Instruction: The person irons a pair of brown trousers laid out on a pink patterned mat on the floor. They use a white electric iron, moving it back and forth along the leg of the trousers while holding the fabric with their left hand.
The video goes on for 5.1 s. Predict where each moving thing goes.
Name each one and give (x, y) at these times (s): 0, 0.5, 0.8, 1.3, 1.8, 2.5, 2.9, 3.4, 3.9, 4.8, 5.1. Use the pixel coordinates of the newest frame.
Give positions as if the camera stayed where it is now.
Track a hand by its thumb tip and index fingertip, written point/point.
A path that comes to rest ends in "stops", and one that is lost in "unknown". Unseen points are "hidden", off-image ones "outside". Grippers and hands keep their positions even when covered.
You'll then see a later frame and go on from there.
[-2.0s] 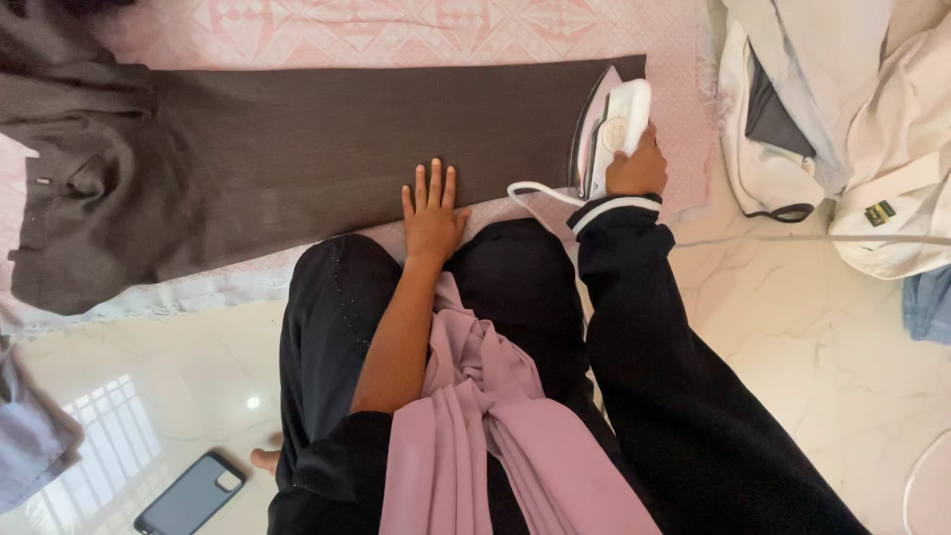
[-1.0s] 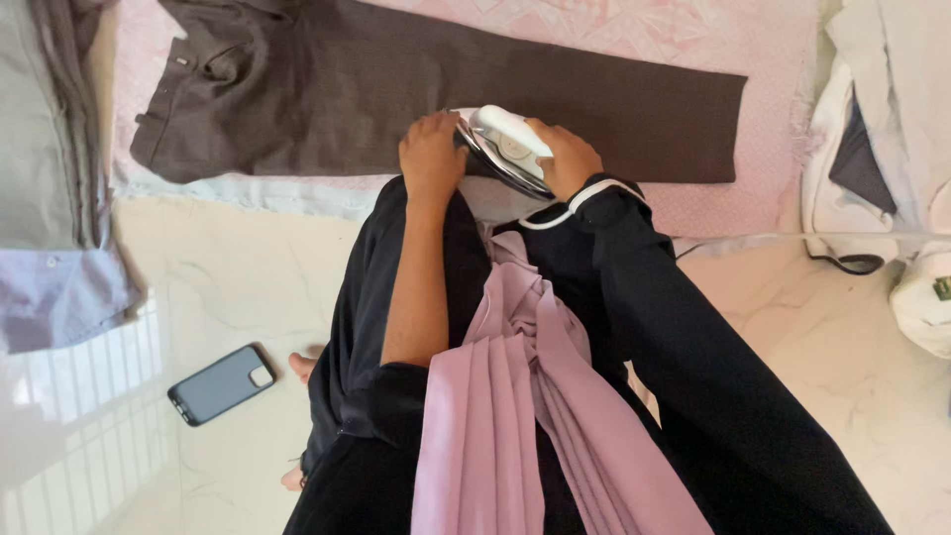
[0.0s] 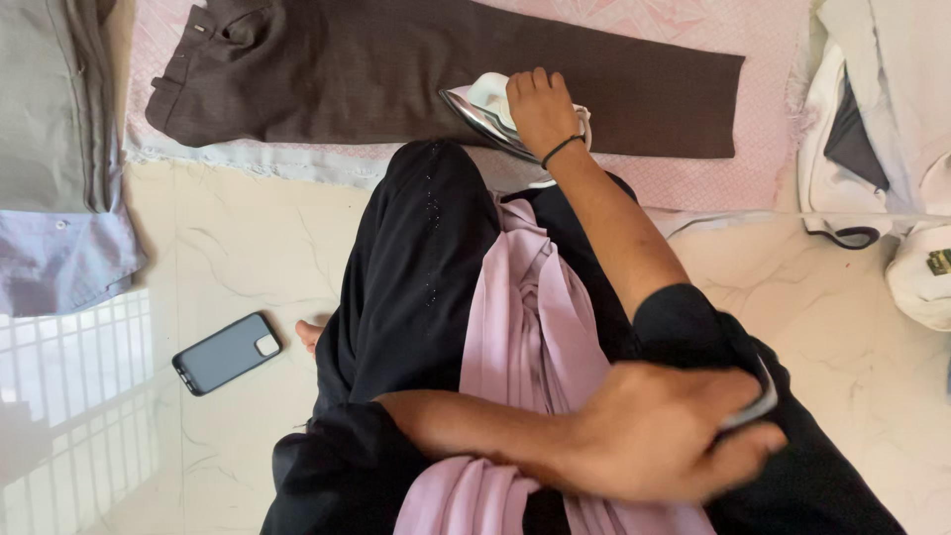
white electric iron: (505, 116) (505, 110) (505, 110) (491, 125) (471, 72) (589, 104) (647, 118) (691, 95) (588, 90) (505, 121) (449, 115)
left hand: (761, 434)/(709, 408) (643, 491)/(656, 495) (657, 449)/(669, 444) (560, 238)/(557, 215) (491, 156)/(482, 130) (519, 156)/(515, 137) (522, 150)/(516, 135) (522, 151)/(516, 137) (518, 156)/(511, 144) (298, 115)/(272, 116) (300, 138)/(288, 145)
right hand: (525, 104)/(518, 81) (546, 25)/(550, 23) (541, 17)/(550, 6) (507, 116)/(508, 88) (478, 64)/(486, 34) (586, 66)/(613, 67) (650, 83)/(679, 91) (708, 54)/(733, 66) (583, 52)/(612, 56) (489, 111)/(513, 90) (426, 107)/(447, 83)

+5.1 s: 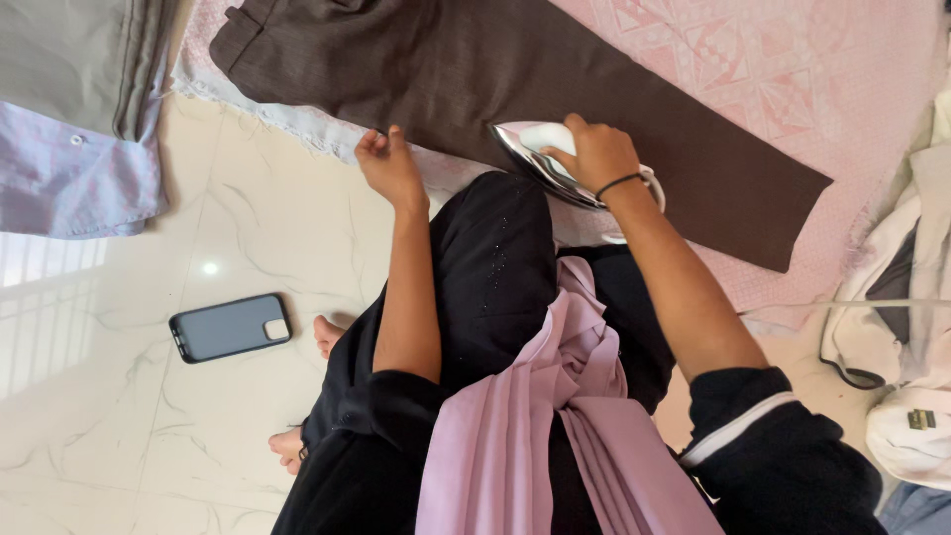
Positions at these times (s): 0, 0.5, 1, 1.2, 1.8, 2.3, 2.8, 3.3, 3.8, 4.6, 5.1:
white electric iron: (556, 162) (574, 171) (710, 252) (721, 266) (712, 250) (607, 178) (615, 110) (728, 188) (763, 221) (737, 233) (741, 238)
left hand: (396, 131)/(377, 132) (441, 142)/(445, 152) (423, 138)/(425, 137) (427, 141)/(423, 138) (444, 139)/(433, 134) (451, 138)/(451, 140) (446, 132)/(448, 144) (438, 131)/(436, 144) (437, 127)/(436, 141) (431, 126)/(430, 138) (434, 122)/(435, 132)
right hand: (541, 149)/(568, 132) (566, 157)/(595, 142) (717, 230)/(749, 238) (732, 243)/(758, 252) (711, 226)/(742, 231) (596, 157)/(629, 151) (609, 76)/(643, 72) (742, 158)/(770, 169) (797, 194)/(812, 215) (762, 205)/(782, 226) (766, 208)/(783, 232)

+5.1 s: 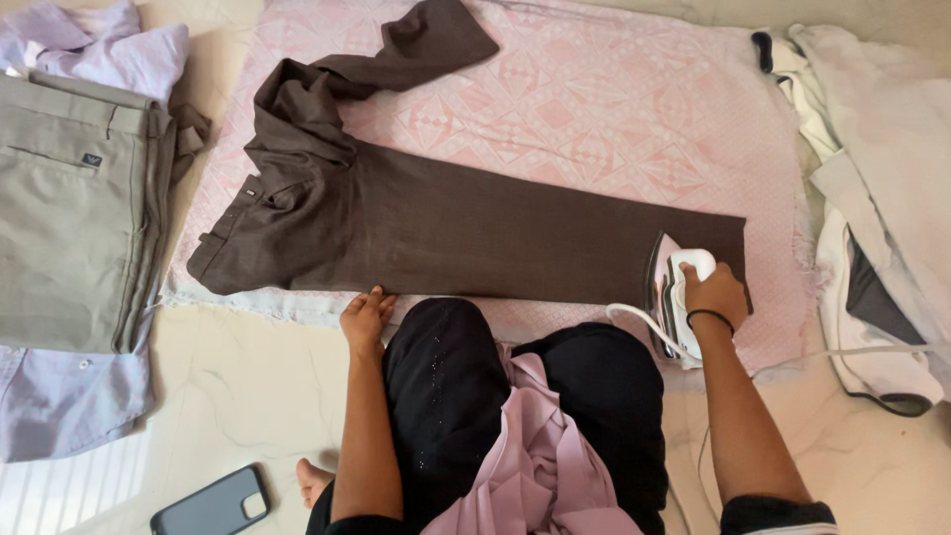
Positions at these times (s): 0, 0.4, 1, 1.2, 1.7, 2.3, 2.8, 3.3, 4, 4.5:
white electric iron: (678, 297) (679, 296) (684, 307) (676, 292) (674, 292) (663, 292) (664, 285) (670, 288) (669, 316) (672, 277)
left hand: (378, 289)/(381, 296) (375, 284)/(378, 290) (375, 295)/(380, 303) (374, 292)/(376, 304) (379, 282)/(380, 292) (377, 279)/(377, 285) (374, 276)/(377, 283) (376, 268)/(379, 275) (369, 291)/(371, 293) (378, 261)/(381, 267)
right hand: (681, 265)/(712, 280) (681, 262)/(709, 278) (681, 265)/(709, 279) (677, 260)/(705, 274) (674, 258)/(702, 271) (669, 259)/(698, 274) (670, 251)/(698, 265) (676, 255)/(703, 269) (677, 266)/(702, 277) (674, 246)/(701, 260)

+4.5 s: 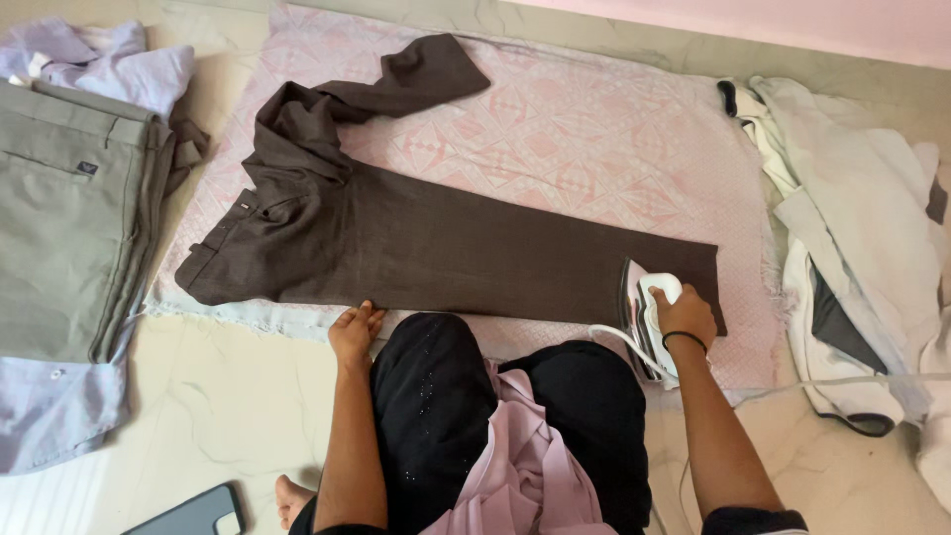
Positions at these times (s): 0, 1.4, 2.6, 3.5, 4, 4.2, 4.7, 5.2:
white electric iron: (649, 320) (638, 308) (542, 282) (550, 301) (579, 298) (635, 308) (652, 303) (528, 304)
right hand: (650, 290)/(676, 303) (639, 277)/(660, 288) (532, 259)/(555, 255) (543, 285)/(568, 279) (573, 274)/(599, 275) (635, 278)/(661, 286) (651, 273)/(673, 278) (514, 292)/(532, 278)

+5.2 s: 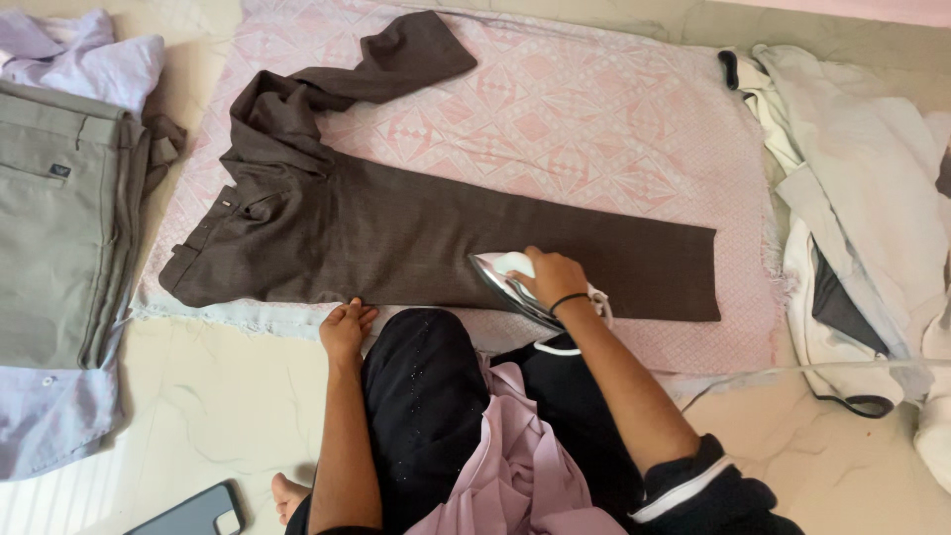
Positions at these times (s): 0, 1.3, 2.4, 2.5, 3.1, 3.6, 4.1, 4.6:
white electric iron: (523, 287) (635, 285) (564, 288) (586, 291) (652, 263) (659, 252) (560, 262) (486, 240)
left hand: (356, 299)/(362, 306) (356, 297)/(361, 302) (411, 268)/(383, 250) (466, 276)/(449, 255) (511, 336)/(505, 293) (512, 335)/(505, 293) (515, 331)/(506, 291) (495, 309)/(488, 288)
right hand: (508, 274)/(528, 259) (629, 260)/(654, 259) (585, 305)/(597, 282) (602, 313)/(620, 291) (650, 267)/(691, 250) (653, 281)/(686, 245) (587, 298)/(595, 253) (507, 269)/(520, 226)

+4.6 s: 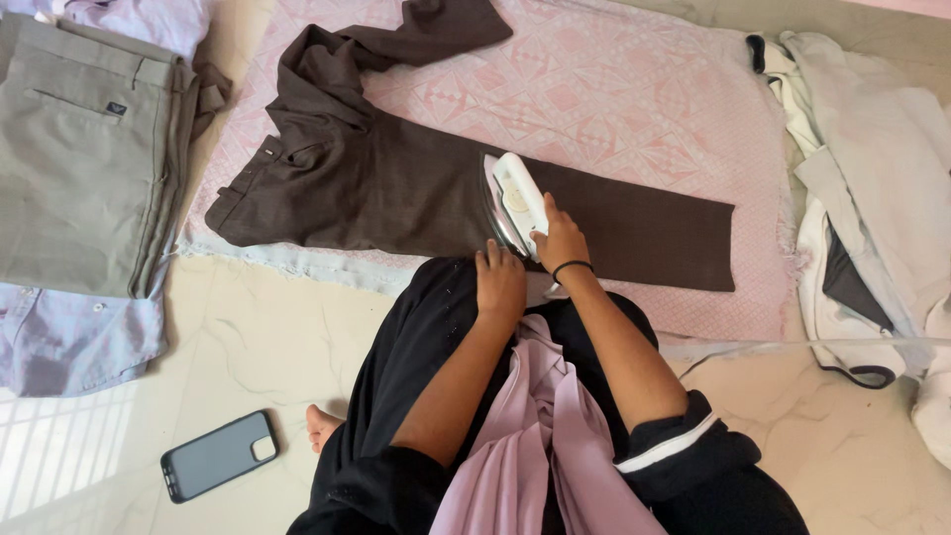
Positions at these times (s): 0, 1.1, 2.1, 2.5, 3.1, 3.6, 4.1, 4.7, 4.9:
white electric iron: (513, 207) (670, 249) (550, 246) (620, 232) (683, 252) (677, 263) (578, 249) (534, 239) (601, 236)
left hand: (516, 276)/(510, 255) (530, 312)/(530, 272) (535, 310)/(531, 276) (532, 309)/(531, 275) (536, 314)/(529, 276) (537, 311)/(531, 277) (537, 312)/(531, 276) (538, 311)/(528, 288) (537, 312)/(530, 276)
right hand: (532, 236)/(548, 194) (698, 280)/(707, 245) (602, 252)/(588, 220) (646, 264)/(666, 229) (691, 285)/(719, 274) (711, 297)/(718, 264) (630, 262)/(619, 231) (577, 254)/(576, 220) (631, 259)/(643, 226)

